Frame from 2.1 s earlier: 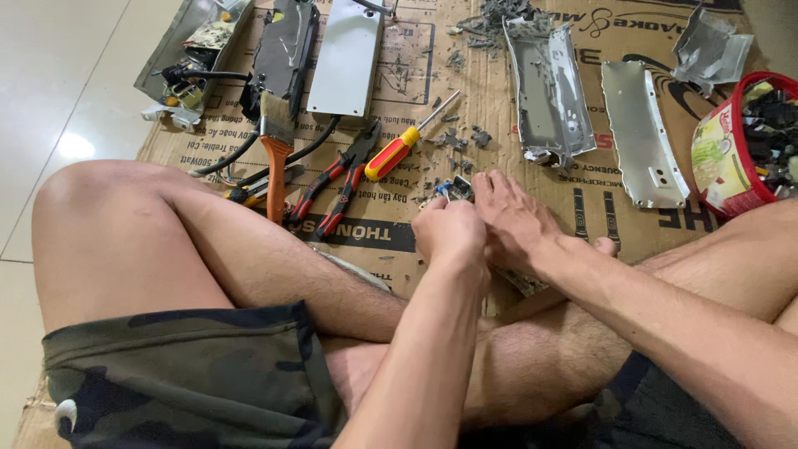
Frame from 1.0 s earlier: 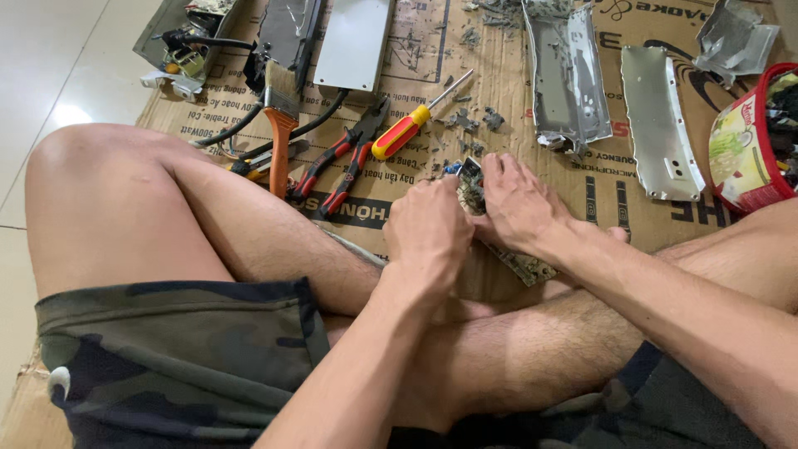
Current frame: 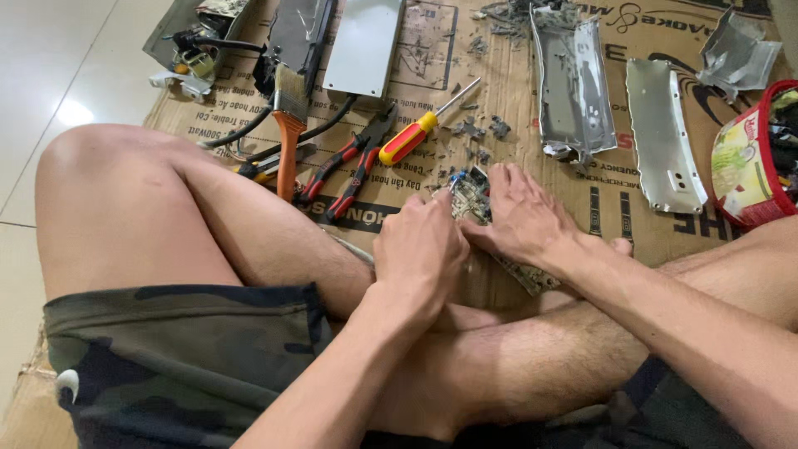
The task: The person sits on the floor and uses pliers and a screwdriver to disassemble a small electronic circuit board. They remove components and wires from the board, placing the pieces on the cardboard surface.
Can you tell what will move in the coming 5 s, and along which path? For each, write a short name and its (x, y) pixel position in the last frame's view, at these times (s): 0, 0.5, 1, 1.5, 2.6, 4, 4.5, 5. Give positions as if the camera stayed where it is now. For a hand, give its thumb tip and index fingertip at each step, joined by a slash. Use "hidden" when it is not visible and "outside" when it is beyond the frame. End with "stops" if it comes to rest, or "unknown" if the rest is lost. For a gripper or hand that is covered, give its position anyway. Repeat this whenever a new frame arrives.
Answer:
circuit board: (503, 237) (502, 238) (505, 238) (508, 239) (497, 226) (517, 221) (517, 230) (512, 225)
red and black pliers: (352, 158) (352, 158) (352, 158) (352, 158) (366, 141) (391, 170) (421, 186) (421, 178)
amber-handled screwdriver: (435, 210) (441, 206) hidden hidden (445, 224) stops
left hand: (447, 231)/(444, 214) (442, 217)/(449, 200) (457, 223)/(437, 202) (447, 206)/(446, 192) (373, 164)/(347, 137) (380, 185)/(378, 159) (404, 212)/(398, 190) (430, 193)/(399, 178)
right hand: (453, 219)/(489, 184) (453, 224)/(494, 185) (456, 222)/(491, 184) (484, 214)/(488, 189) (465, 211)/(460, 171) (484, 200)/(493, 163) (498, 191)/(511, 193) (482, 181)/(509, 176)

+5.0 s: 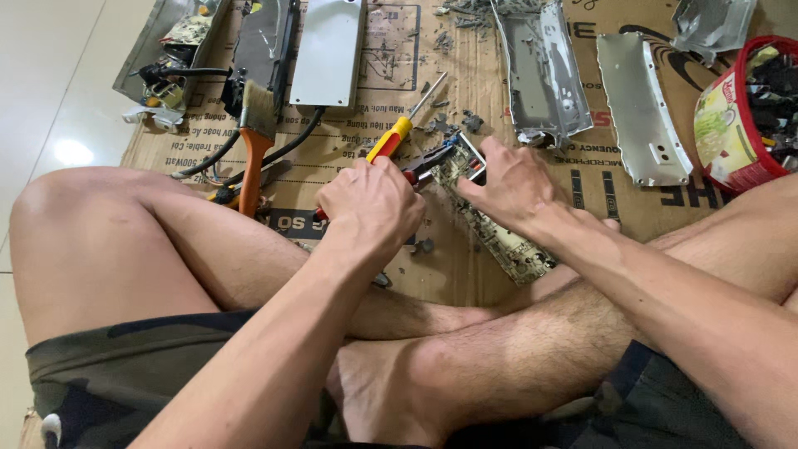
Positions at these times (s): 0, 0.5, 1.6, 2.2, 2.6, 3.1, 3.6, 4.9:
red and black pliers: (394, 182) (397, 181) (385, 180) (411, 175) (397, 159) (403, 170) (379, 174) (372, 186)
left hand: (404, 197)/(374, 185) (425, 190)/(386, 196) (402, 195)/(385, 207) (420, 188)/(408, 199) (401, 179)/(379, 154) (412, 186)/(397, 202) (385, 193)/(376, 205) (373, 193)/(366, 201)
right hand: (456, 178)/(484, 170) (450, 181)/(482, 167) (454, 169)/(474, 155) (462, 172)/(483, 150) (460, 169)/(490, 149) (456, 175)/(477, 158) (445, 175)/(463, 163) (449, 186)/(463, 170)

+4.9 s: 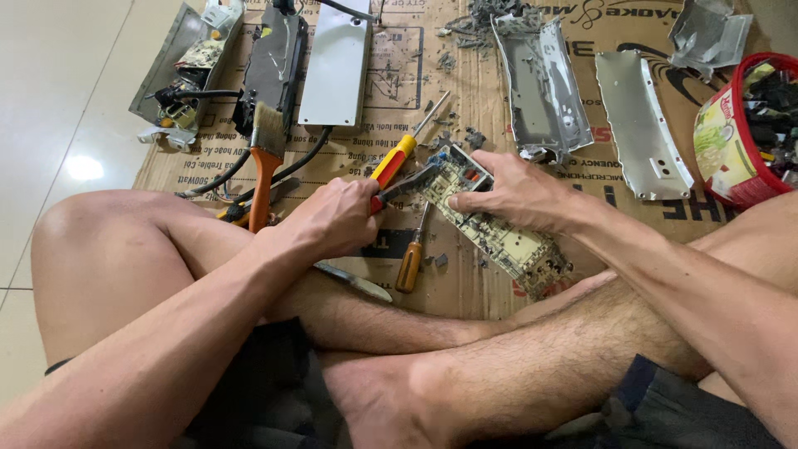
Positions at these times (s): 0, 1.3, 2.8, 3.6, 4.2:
circuit board: (494, 224) (494, 205) (494, 205) (494, 205) (503, 224)
red and black pliers: (377, 202) (392, 210) (384, 202) (368, 192) (338, 196)
left hand: (378, 210)/(371, 218) (394, 217)/(387, 210) (406, 210)/(377, 206) (374, 203)/(357, 198) (424, 250)/(401, 239)
right hand: (453, 203)/(465, 186) (463, 184)/(456, 178) outside/(795, 104) (476, 208)/(487, 169) (474, 188)/(473, 183)

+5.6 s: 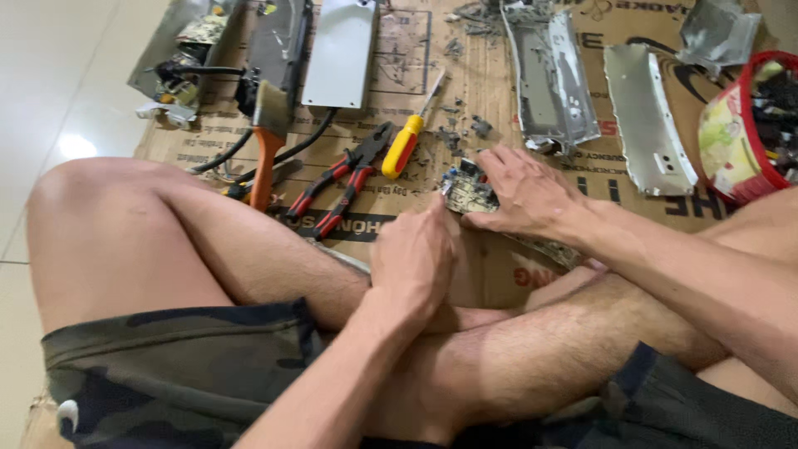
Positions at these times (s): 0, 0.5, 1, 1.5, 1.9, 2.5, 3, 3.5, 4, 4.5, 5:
amber-handled screwdriver: (434, 218) (438, 213) (431, 213) (428, 209) (429, 210) (427, 205) (428, 208) (419, 205) (435, 206) (417, 198) (438, 215)
left hand: (432, 226)/(437, 198) (436, 214)/(430, 184) (431, 232)/(442, 202) (418, 222)/(436, 194) (422, 223)/(434, 194) (420, 217)/(435, 186) (421, 224)/(436, 193) (410, 215)/(432, 186) (443, 206)/(445, 195) (421, 192)/(422, 190) (445, 239)/(441, 205)

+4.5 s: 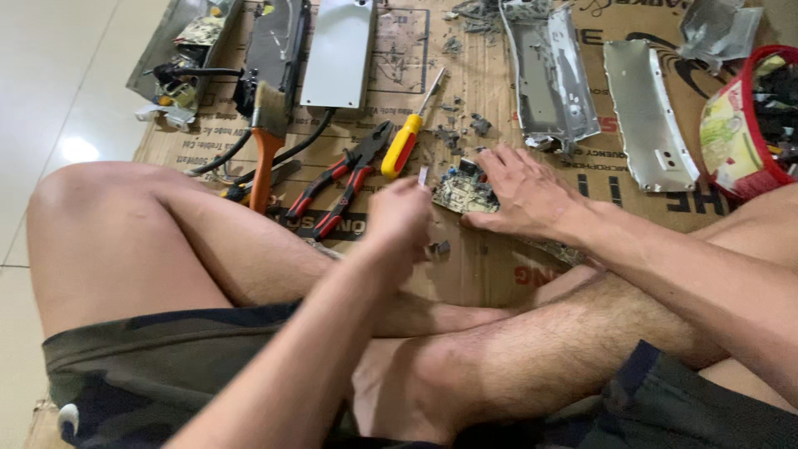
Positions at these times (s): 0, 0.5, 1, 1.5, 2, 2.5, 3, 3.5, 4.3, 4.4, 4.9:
amber-handled screwdriver: (418, 200) (442, 215) (438, 204) (424, 205) (438, 207) (420, 203) (382, 187) (388, 198) stops
left hand: (422, 193)/(423, 191) (446, 240)/(442, 206) (436, 218)/(442, 195) (460, 226)/(442, 213) (478, 229)/(458, 220) (427, 209)/(434, 190) (400, 182)/(397, 178) (425, 193)/(423, 191) (421, 197)/(426, 195) (420, 197)/(428, 199) (403, 227)/(398, 200)
right hand: (464, 218)/(475, 159) (468, 217)/(477, 160) (461, 219)/(479, 163) (479, 200)/(481, 167) (476, 199)/(489, 170) (458, 210)/(482, 159) (463, 211)/(474, 158) (449, 221)/(462, 166) (454, 221)/(467, 163) (449, 223)/(468, 163) (470, 219)/(432, 175)

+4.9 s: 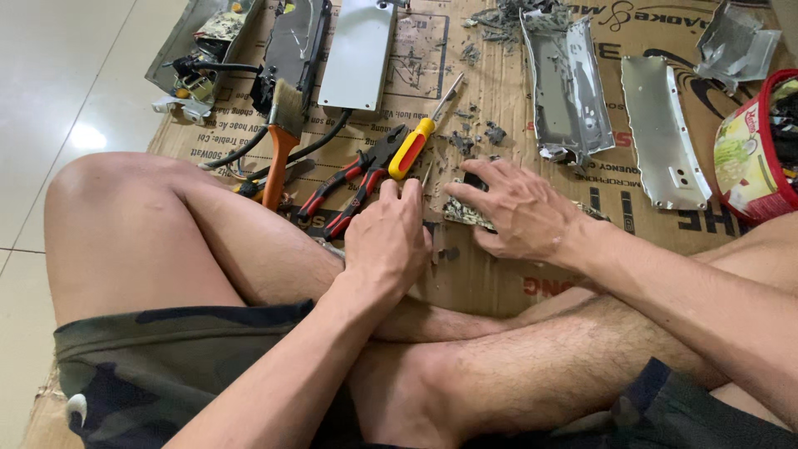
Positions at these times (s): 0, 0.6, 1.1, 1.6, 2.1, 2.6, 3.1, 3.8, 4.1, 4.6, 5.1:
circuit board: (514, 220) (518, 231) (518, 235) (516, 230) (521, 220) (520, 222) (514, 220) (515, 217) (517, 232) (520, 210) (520, 211)
red and black pliers: (357, 180) (359, 177) (357, 152) (393, 189) (406, 192) (411, 200) (418, 221) (420, 226) (425, 224) (419, 218) (426, 225)
left hand: (415, 231)/(410, 204) (378, 205)/(351, 168) (351, 162)/(345, 157) (380, 200)/(379, 190) (399, 208)/(392, 187) (414, 212)/(393, 193) (431, 223)/(430, 238) (450, 207)/(454, 217) (454, 199)/(465, 204) (440, 218)/(432, 222) (469, 226)/(459, 228)
right hand: (481, 226)/(445, 181) (475, 228)/(464, 185) (475, 226)/(468, 187) (467, 227)/(496, 163) (479, 229)/(518, 192) (482, 227)/(510, 190) (488, 211)/(505, 175) (473, 223)/(502, 172) (462, 225)/(502, 194) (472, 217)/(512, 172) (474, 221)/(508, 172)

